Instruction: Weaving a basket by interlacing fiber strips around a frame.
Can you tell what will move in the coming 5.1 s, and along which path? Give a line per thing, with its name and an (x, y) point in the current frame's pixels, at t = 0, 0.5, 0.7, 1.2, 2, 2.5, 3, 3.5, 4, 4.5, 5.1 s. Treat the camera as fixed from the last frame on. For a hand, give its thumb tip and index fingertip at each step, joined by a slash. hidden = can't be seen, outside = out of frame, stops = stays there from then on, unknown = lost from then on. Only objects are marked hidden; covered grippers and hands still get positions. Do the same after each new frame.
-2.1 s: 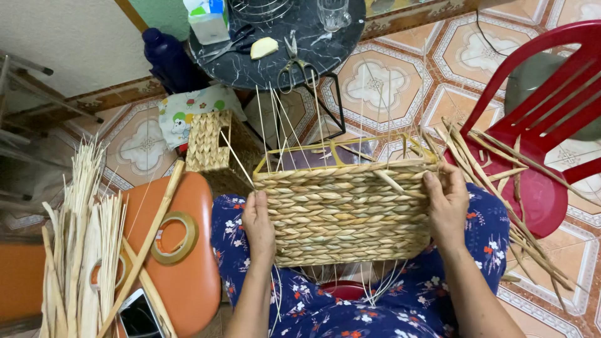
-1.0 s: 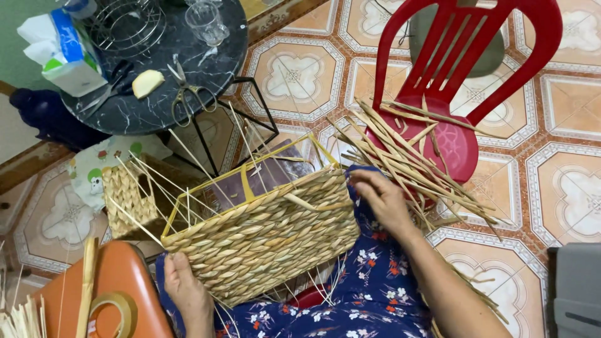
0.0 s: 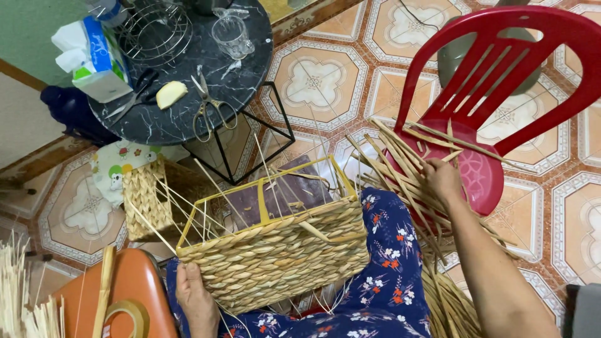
large woven basket with yellow frame: (272, 244) (277, 242) (274, 243) (263, 251) (260, 246) (261, 247) (262, 245) (262, 246) (264, 246) (264, 241) (265, 241)
long tan fiber strip: (441, 161) (447, 171) (441, 193) (366, 242) (383, 191) (377, 191) (370, 188) (341, 164) (385, 235) (369, 220) (373, 203)
left hand: (191, 264)/(200, 257) (192, 265)/(202, 257) (192, 263)/(205, 263) (307, 246)/(309, 232) (303, 205)/(301, 199) (302, 220)/(302, 215) (295, 196)/(292, 191) (310, 203)/(309, 199) (302, 203)/(304, 202) (317, 200)/(321, 196) (302, 209)/(298, 203)
right hand: (424, 163)/(426, 161) (472, 193)/(462, 192) (456, 210)/(446, 201) (378, 247)/(370, 239) (322, 199)/(318, 187) (303, 209)/(303, 196) (331, 235)/(331, 221) (329, 202)/(317, 191) (318, 193)/(315, 180) (341, 199)/(336, 175) (349, 199)/(356, 189)

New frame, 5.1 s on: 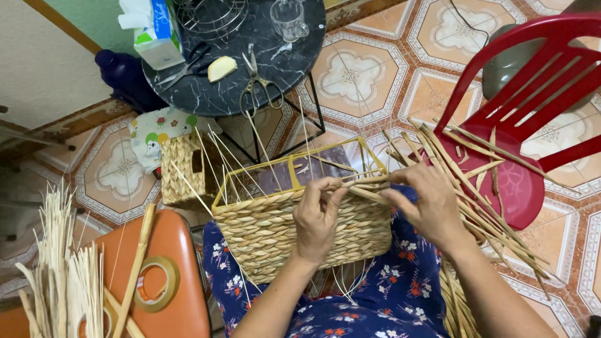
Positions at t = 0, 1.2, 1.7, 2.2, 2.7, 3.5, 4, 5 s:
long tan fiber strip: (413, 194) (480, 163) (446, 193) (430, 177) (417, 182) (442, 191) (438, 189) (417, 204)
left hand: (342, 190)/(338, 184) (360, 175)/(362, 175) (369, 177)/(372, 177) (370, 181)/(367, 167) (377, 189)/(374, 183) (372, 201)/(375, 194) (374, 200)/(374, 193) (371, 197)/(375, 183)
right hand: (388, 188)/(396, 179) (394, 174)/(384, 175) (393, 186)/(401, 173) (388, 211)/(393, 203) (425, 188)/(424, 177) (401, 199)/(399, 193) (396, 195)/(391, 187) (384, 173)/(375, 176)

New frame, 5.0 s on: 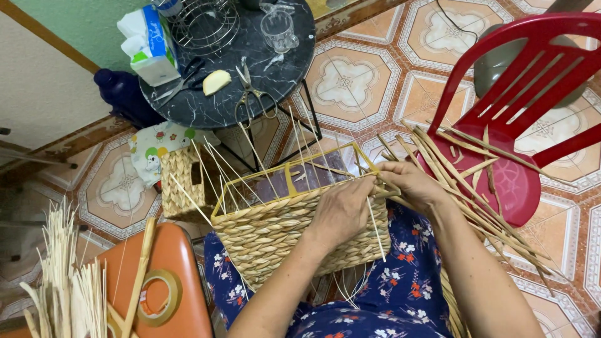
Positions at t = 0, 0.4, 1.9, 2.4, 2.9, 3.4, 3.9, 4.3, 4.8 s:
long tan fiber strip: (413, 203) (389, 195) (408, 201) (409, 206) (385, 190) (378, 188) (412, 208) (411, 206) (397, 197)
left hand: (367, 198)/(370, 184) (365, 198)/(370, 181) (368, 178)/(362, 174) (375, 184)/(369, 178) (367, 174)/(360, 173) (358, 172)/(361, 170) (363, 178)/(361, 178) (320, 159)/(321, 153) (354, 177)/(356, 177)
right hand: (379, 175)/(371, 178) (372, 197)/(375, 191) (444, 134)/(455, 122) (407, 176)/(404, 169) (383, 183)/(393, 178) (376, 182)/(379, 178) (388, 177)/(384, 171) (388, 174)/(385, 172) (384, 193)/(387, 181)

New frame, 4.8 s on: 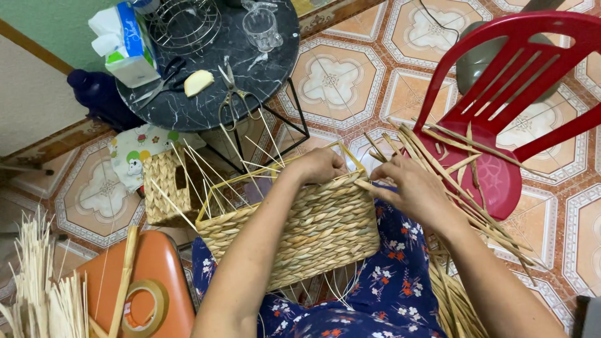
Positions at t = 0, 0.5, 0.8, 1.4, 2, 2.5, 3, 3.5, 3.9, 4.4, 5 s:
long tan fiber strip: (385, 195) (443, 135) (429, 142) hidden hidden hidden hidden hidden hidden hidden hidden
left hand: (343, 176)/(344, 175) (345, 172)/(343, 173) (345, 171)/(344, 169) (349, 187)/(353, 169) (352, 186)/(354, 174) (356, 179)/(350, 165) (356, 183)/(353, 174) (353, 186)/(351, 184) (356, 178)/(348, 168) (353, 182)/(350, 175) (353, 179)/(349, 152)
right hand: (372, 192)/(375, 180) (379, 168)/(376, 164) (370, 168)/(367, 162) (372, 173)/(363, 165) (366, 175)/(357, 174) (367, 173)/(355, 168) (366, 174)/(360, 172) (367, 173)/(364, 174) (367, 173)/(358, 168) (370, 176)/(370, 164) (375, 170)/(375, 170)

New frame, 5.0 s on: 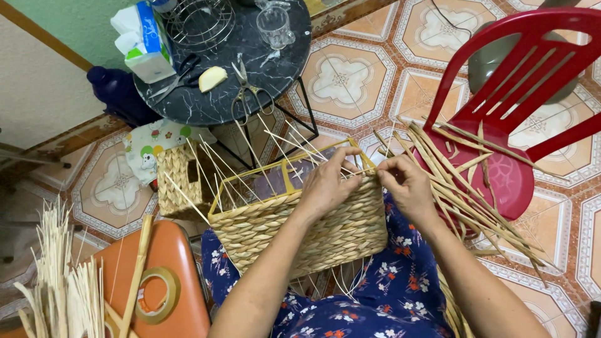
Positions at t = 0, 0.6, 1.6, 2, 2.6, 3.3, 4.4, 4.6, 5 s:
long tan fiber strip: hidden hidden hidden (380, 179) (448, 168) (389, 196) hidden hidden hidden
left hand: (360, 180)/(356, 153) (358, 177)/(352, 142) (348, 165)/(313, 130) (336, 160)/(285, 132) (357, 186)/(350, 157) (356, 186)/(350, 175) (350, 165)/(354, 169) (354, 171)/(356, 172) (358, 176)/(354, 181)
right hand: (382, 172)/(382, 171) (372, 178)/(375, 171) (377, 169)/(378, 163) (381, 182)/(385, 173) (435, 174)/(432, 165) (396, 203)/(400, 202) (367, 191)/(377, 190) (364, 192)/(373, 187) (367, 192)/(378, 192)

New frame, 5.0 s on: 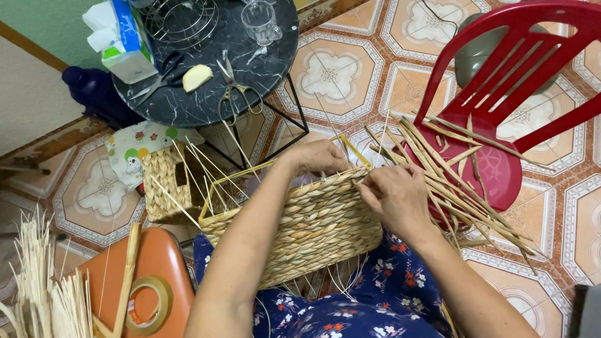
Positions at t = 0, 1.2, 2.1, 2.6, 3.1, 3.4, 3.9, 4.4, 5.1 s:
left hand: (349, 171)/(344, 175) (338, 176)/(342, 173) (323, 155)/(329, 142) unknown
right hand: (359, 187)/(369, 186) (366, 173)/(356, 160) (362, 150)/(355, 147) (365, 157)/(358, 149) (366, 155)/(358, 150) (367, 159)/(360, 154) (362, 154)/(352, 149) (359, 145)/(353, 143) (359, 143)/(355, 132)

